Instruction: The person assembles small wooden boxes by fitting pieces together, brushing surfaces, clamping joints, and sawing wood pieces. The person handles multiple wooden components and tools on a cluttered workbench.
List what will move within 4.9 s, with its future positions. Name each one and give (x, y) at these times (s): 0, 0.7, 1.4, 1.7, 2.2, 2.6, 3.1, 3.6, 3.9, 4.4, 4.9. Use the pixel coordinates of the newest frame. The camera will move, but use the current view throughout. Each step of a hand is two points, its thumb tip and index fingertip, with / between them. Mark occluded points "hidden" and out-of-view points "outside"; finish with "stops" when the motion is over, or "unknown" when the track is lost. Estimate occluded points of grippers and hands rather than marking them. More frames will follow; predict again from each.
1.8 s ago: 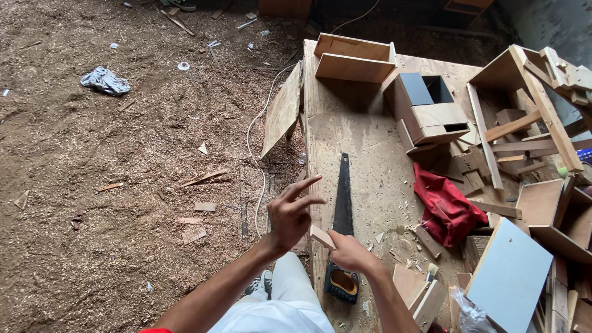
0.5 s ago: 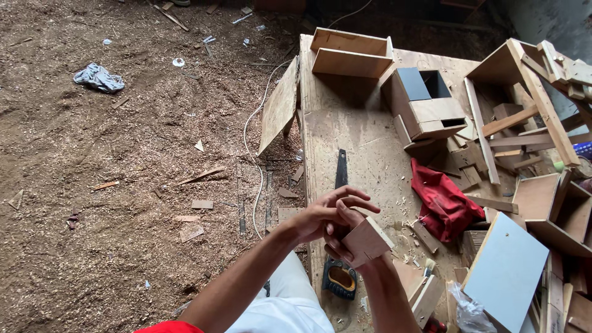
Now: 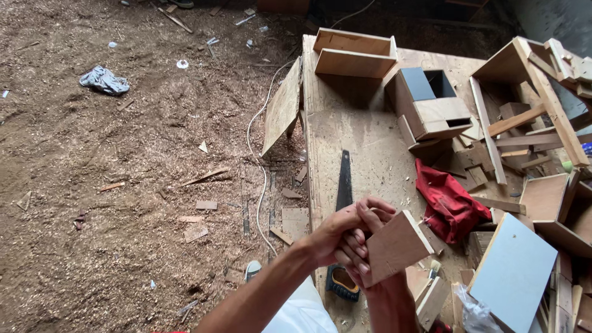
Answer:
small rectangular plywood piece: (396, 247) (392, 264) (372, 302) (375, 305) (388, 311) (394, 312) (396, 313) (403, 313) stops
left hand: (365, 214)/(385, 211) (341, 207)/(332, 200) (360, 237)/(343, 229) (361, 244)/(344, 236) (357, 257)/(356, 246) (357, 260)/(356, 249) stops
right hand: (379, 218)/(357, 211) (374, 211)/(366, 227) (361, 246)/(370, 235) (361, 249)/(371, 241) (359, 265)/(367, 255) (362, 265)/(367, 257) (359, 267)/(369, 256) (365, 274)/(371, 262) (367, 276)/(372, 262) (367, 271)/(375, 254) (363, 273)/(369, 258)

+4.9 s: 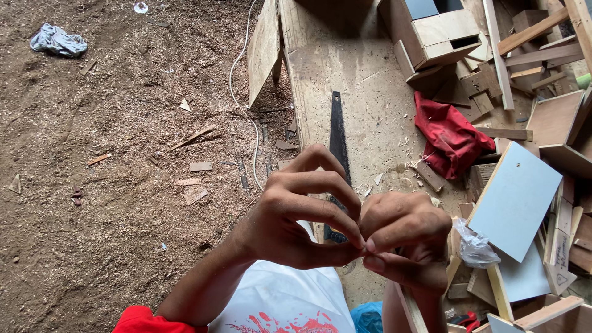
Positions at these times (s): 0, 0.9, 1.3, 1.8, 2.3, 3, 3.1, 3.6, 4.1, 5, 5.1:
small rectangular plywood piece: (412, 310) (320, 222) (319, 220) (316, 214) (300, 194) (299, 199) (299, 193) (299, 190) (299, 193) (296, 196) (295, 191)
hand saw with black and yellow handle: (340, 161) (340, 161) (340, 161) (340, 161) (310, 157) (289, 144) (280, 144) (237, 172) (182, 172) (168, 188) (150, 179)
left hand: (361, 249)/(358, 239) (308, 205)/(308, 203) (310, 206)/(309, 203) (316, 226)/(317, 206) (296, 195)/(294, 197) (291, 191)/(290, 191) (290, 193)/(286, 192) (289, 189)/(290, 192) stops
right hand: (364, 262)/(371, 248) (327, 197)/(330, 193) (326, 194)/(329, 191) (328, 192)/(331, 190) (332, 245)/(336, 226) (348, 234)/(352, 227) (345, 236)/(349, 232) (326, 244)/(328, 245) (303, 234)/(323, 225) (306, 188)/(311, 184) (302, 189)/(308, 185)

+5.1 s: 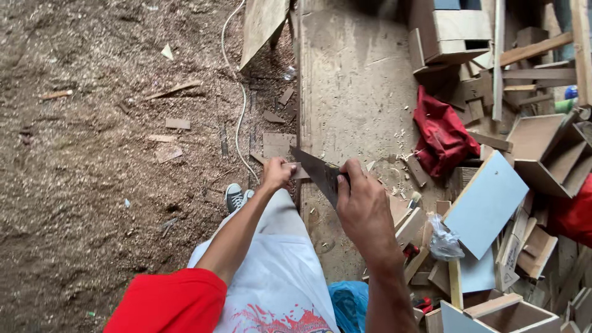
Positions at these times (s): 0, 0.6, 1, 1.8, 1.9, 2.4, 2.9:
hand saw with black and yellow handle: (323, 176) (321, 165) (322, 164) (317, 165) (315, 167) (313, 168) (319, 175)
right hand: (342, 179)/(345, 175) (340, 167)/(343, 170) (342, 171)/(344, 170) (349, 177)/(349, 173) (346, 179)/(347, 176) (340, 186)/(339, 181) (356, 190)/(356, 185)

